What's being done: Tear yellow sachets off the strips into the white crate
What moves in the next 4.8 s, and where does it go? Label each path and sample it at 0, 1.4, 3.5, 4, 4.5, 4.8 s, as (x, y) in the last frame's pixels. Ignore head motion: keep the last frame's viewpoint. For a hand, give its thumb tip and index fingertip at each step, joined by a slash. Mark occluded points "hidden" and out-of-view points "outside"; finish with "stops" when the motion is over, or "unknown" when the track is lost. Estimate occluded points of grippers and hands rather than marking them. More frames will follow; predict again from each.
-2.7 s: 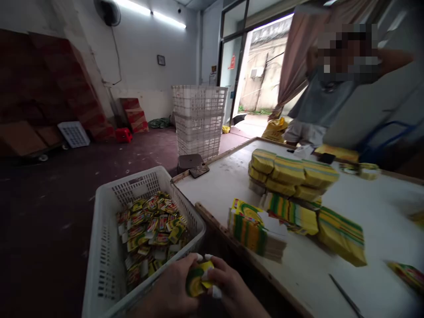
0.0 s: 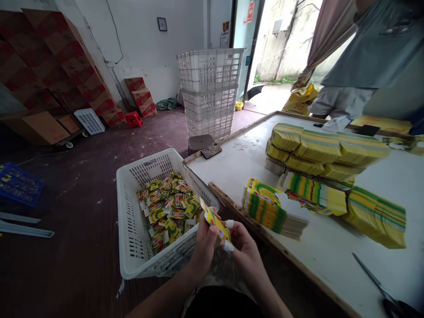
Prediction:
yellow-green sachet pack: (216, 224) (223, 243) (227, 233) (228, 227) (225, 231) (226, 225)
right hand: (218, 243)/(223, 227) (239, 243)/(229, 242) (233, 241)/(228, 238) (233, 236)/(229, 225) (231, 251)/(233, 237) (235, 234)/(242, 206)

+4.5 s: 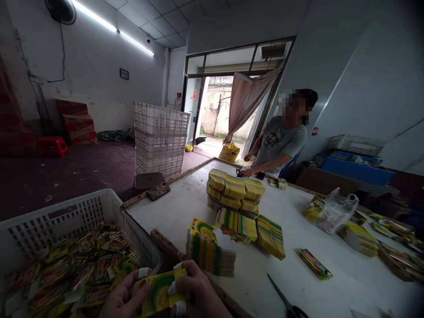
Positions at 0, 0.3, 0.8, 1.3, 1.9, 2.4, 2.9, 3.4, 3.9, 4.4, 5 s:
yellow-green sachet pack: (161, 291) (164, 282) (166, 280) (129, 272) hidden hidden hidden hidden hidden hidden hidden
yellow-green sachet pack: (207, 232) (207, 232) (207, 232) (206, 230) (136, 285) (165, 292) (175, 280) (178, 317) (172, 296) (168, 305) (172, 288)
right hand: outside/(170, 297) (172, 291)/(182, 251) (187, 262)/(182, 249) (216, 242)/(214, 230) outside/(150, 301) (184, 283)/(176, 288) (189, 281)/(191, 255) (182, 286)/(171, 276) (178, 299)/(173, 272) (181, 313)/(170, 305) (182, 281)/(181, 257)

